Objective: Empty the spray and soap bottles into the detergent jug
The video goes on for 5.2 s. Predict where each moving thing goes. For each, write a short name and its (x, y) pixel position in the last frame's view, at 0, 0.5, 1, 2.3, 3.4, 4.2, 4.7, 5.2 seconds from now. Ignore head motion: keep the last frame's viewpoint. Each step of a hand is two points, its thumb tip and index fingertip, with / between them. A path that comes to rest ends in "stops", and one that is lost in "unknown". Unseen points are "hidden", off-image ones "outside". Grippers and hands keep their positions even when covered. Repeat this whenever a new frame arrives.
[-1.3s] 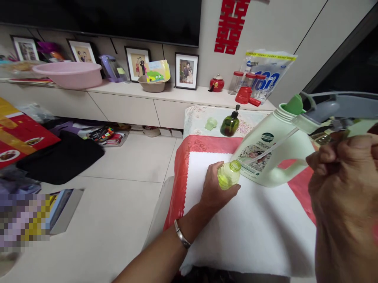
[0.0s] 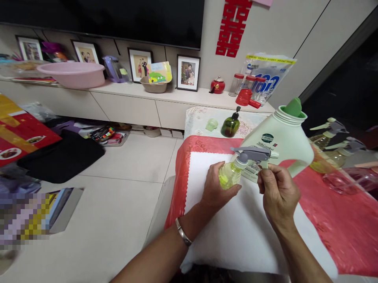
clear yellow spray bottle: (230, 175) (230, 174) (229, 178) (230, 181) stops
grey trigger spray head with tube: (253, 154) (248, 156) (247, 156) (245, 156) (244, 158) (244, 160) (238, 160) (237, 156)
left hand: (239, 187)/(224, 163) (239, 187)/(224, 162) (232, 171)/(228, 155) (237, 166)/(233, 162) (234, 161)/(230, 159) (234, 160)/(233, 159) (233, 159)/(234, 159) (232, 161)/(237, 161)
right hand: (264, 169)/(262, 169) (261, 171)/(258, 170) (260, 171)/(255, 169) (241, 163)/(232, 159) (236, 165)/(239, 154) (238, 167)/(232, 163) (236, 168)/(234, 159) (231, 169)/(236, 160)

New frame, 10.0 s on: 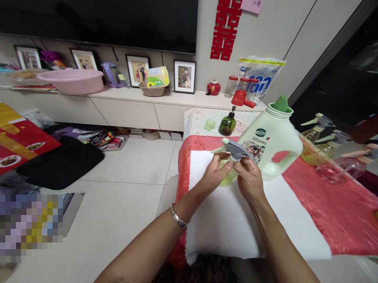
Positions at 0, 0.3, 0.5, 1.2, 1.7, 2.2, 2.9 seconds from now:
clear yellow spray bottle: (229, 174) (228, 174) (235, 180) (237, 186) (249, 184) (246, 181) (279, 199)
grey trigger spray head with tube: (236, 150) (239, 153) (248, 152) (249, 158) (292, 150) (284, 149) (345, 183)
left hand: (234, 163)/(229, 155) (236, 191)/(228, 161) (244, 202)/(234, 168) (250, 209)/(236, 174) (236, 184)/(248, 177) (231, 183)/(243, 177) (238, 191)/(243, 178)
right hand: (234, 162)/(233, 156) (238, 165)/(235, 159) (250, 168)/(242, 168) (247, 172)/(242, 174) (282, 168)/(270, 161) (274, 166)/(265, 169) (284, 205)/(297, 183)

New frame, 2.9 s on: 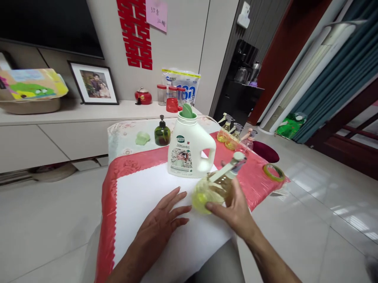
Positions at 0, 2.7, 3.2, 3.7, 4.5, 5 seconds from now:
clear yellow spray bottle: (210, 193) (247, 164) stops
dark green soap bottle: (162, 135) (162, 132) (165, 131) (147, 164) (161, 187) (162, 188)
black soap pump with tube: (162, 121) (160, 120) (163, 121) (136, 143) (155, 174) (158, 172)
left hand: (167, 210)/(178, 189) (167, 140)/(150, 125) (171, 136)/(159, 126) (154, 165)/(142, 151) (168, 196)/(152, 173) (169, 196)/(153, 173)

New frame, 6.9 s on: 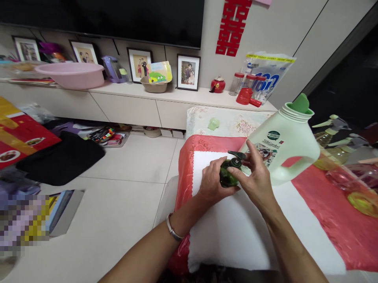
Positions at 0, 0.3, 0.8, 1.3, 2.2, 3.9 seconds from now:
black soap pump with tube: (237, 159) (239, 160) (240, 161) (245, 156) (276, 182) (254, 194)
right hand: (230, 166)/(248, 140) (233, 168)/(248, 140) (232, 169)/(247, 141) (238, 163)/(255, 137) (274, 188)/(271, 181) unknown

